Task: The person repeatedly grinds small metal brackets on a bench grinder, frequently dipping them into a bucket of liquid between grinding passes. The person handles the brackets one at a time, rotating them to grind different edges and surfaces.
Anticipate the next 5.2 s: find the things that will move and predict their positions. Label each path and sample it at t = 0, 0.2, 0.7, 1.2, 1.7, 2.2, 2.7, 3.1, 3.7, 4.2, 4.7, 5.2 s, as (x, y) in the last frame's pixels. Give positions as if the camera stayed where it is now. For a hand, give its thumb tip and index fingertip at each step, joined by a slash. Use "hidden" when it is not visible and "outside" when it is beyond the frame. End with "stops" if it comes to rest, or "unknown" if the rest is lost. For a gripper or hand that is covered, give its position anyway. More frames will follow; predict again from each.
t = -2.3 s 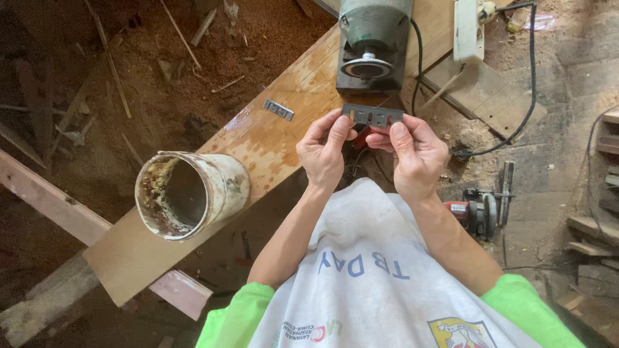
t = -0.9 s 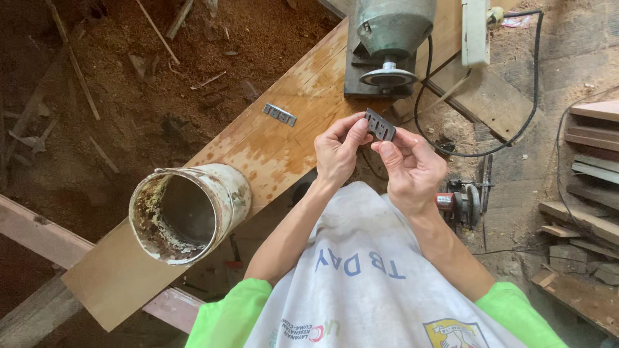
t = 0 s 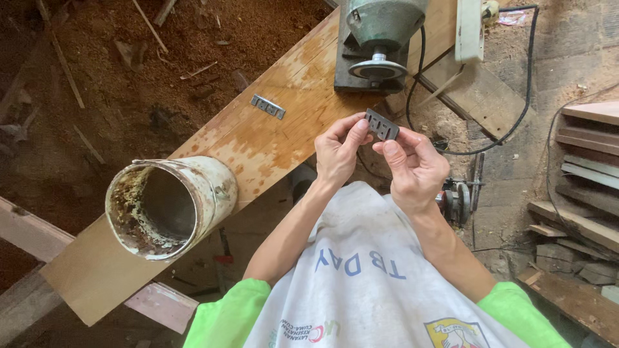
slotted metal bracket: (382, 126) (390, 129) (396, 134) (383, 130) (355, 102) (358, 85) (361, 81) stops
left hand: (363, 124)/(365, 115) (362, 133)/(359, 121) (365, 142)/(362, 128) (355, 134)/(361, 128) (341, 103)/(341, 96) (346, 85)/(346, 79) (350, 83)/(349, 76) (350, 83)/(348, 76) (353, 82)/(351, 75) (352, 81)/(350, 75) stops
right hand: (391, 143)/(395, 128) (417, 141)/(409, 130) (427, 144)/(414, 134) (406, 141)/(399, 132) (377, 104)/(376, 98) (379, 88)/(377, 82) (383, 86)/(377, 79) (385, 85)/(380, 82) (389, 83)/(384, 82) (387, 84)/(383, 83) (381, 83)/(380, 83) (380, 82)/(379, 84)

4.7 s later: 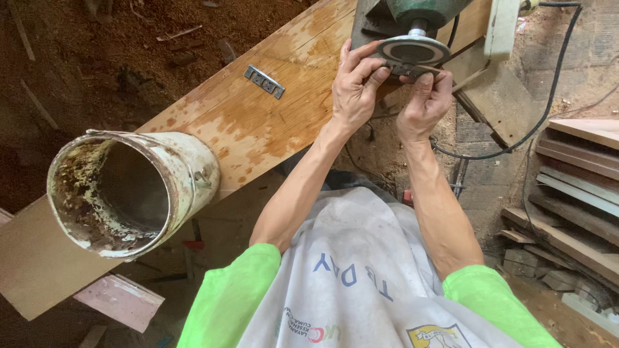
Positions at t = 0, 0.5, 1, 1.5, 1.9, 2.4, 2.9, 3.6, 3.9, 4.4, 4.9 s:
slotted metal bracket: (406, 70) (405, 70) (401, 70) (398, 70) (396, 68) (396, 69) (398, 68) (272, 115) (249, 111) (253, 119) (253, 119)
slotted metal bracket: (264, 81) (264, 81) (264, 81) (264, 81) (264, 81) (264, 81) (264, 81) (264, 81) (263, 71) (252, 76) (165, 149)
left hand: (388, 70)/(387, 65) (385, 70)/(384, 66) (382, 70)/(381, 66) (376, 69)/(377, 66) (375, 68)/(376, 67) (374, 67)/(376, 69) (375, 69)/(377, 67) (254, 124)/(261, 123) (241, 117)/(223, 118) (257, 142)/(252, 137) (264, 158)/(263, 151)
right hand: (427, 75)/(420, 76) (425, 74)/(419, 76) (419, 73)/(416, 74) (416, 72)/(413, 73) (414, 70)/(412, 76) (411, 70)/(410, 76) (414, 70)/(414, 76) (286, 106)/(291, 109) (262, 81)/(270, 66) (248, 84)/(246, 80) (144, 162)/(133, 151)

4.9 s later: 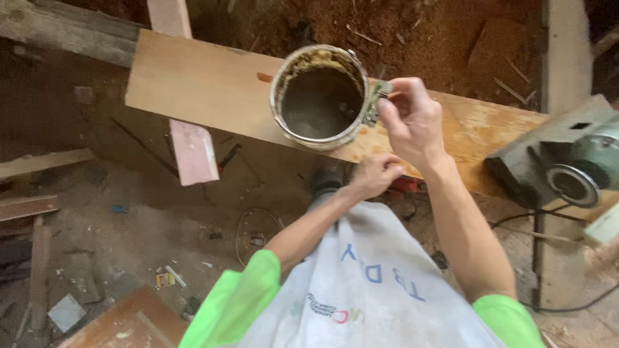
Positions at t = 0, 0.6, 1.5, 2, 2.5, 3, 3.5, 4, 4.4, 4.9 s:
slotted metal bracket: (376, 102) (390, 80) (530, 179) (543, 191) (537, 199) (524, 211) (507, 212) (508, 213) (514, 181) (526, 180)
left hand: (401, 168)/(399, 162) (398, 172)/(401, 168) (515, 162)/(516, 158) (520, 173)/(520, 163) (517, 182)/(516, 173) (510, 194)/(517, 182) (492, 197)/(500, 182) (495, 198)/(504, 183) (502, 175)/(505, 168) (517, 168)/(520, 161)
right hand: (381, 101)/(385, 89) (398, 84)/(406, 80) (541, 197)/(556, 197) (563, 213)/(560, 208) (562, 228)/(562, 220) (548, 234)/(560, 238) (530, 230)/(542, 231) (532, 230)/(542, 233) (532, 202)/(531, 196) (542, 197)/(536, 190)

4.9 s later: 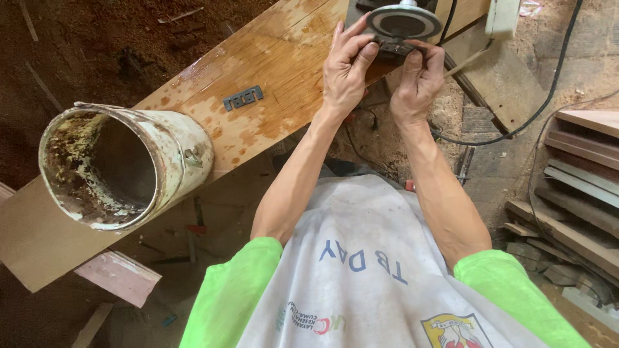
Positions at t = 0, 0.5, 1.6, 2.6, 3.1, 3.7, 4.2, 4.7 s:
slotted metal bracket: (395, 48) (398, 48) (396, 44) (392, 41) (388, 40) (385, 40) (380, 46) (331, 99)
left hand: (375, 47)/(375, 35) (378, 45)/(378, 35) (377, 45)/(377, 38) (370, 42)/(374, 34) (368, 40)/(373, 34) (366, 39)/(371, 34) (359, 50)/(363, 38) (329, 108)/(324, 98)
right hand: (414, 55)/(410, 49) (417, 55)/(412, 51) (414, 51)/(412, 54) (405, 46)/(406, 51) (403, 44)/(403, 50) (401, 42)/(401, 48) (394, 49)/(395, 53) (335, 113)/(341, 103)

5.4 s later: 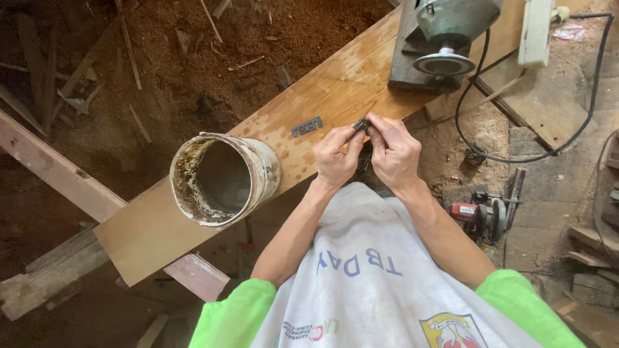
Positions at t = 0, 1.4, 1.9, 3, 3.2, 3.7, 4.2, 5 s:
slotted metal bracket: (361, 125) (240, 129) (398, 116) (440, 127) (442, 129) (438, 119) (417, 81) (419, 79)
left hand: (361, 133)/(357, 127) (268, 161)/(264, 150) (383, 120)/(384, 105) (411, 127)/(410, 119) (413, 128)/(412, 121) (411, 120)/(409, 111) (401, 79)/(400, 74) (403, 80)/(402, 76)
right hand: (371, 126)/(373, 115) (248, 133)/(253, 124) (403, 135)/(415, 124) (465, 140)/(465, 131) (464, 144)/(466, 133) (454, 127)/(456, 120) (441, 82)/(442, 78) (442, 80)/(440, 75)

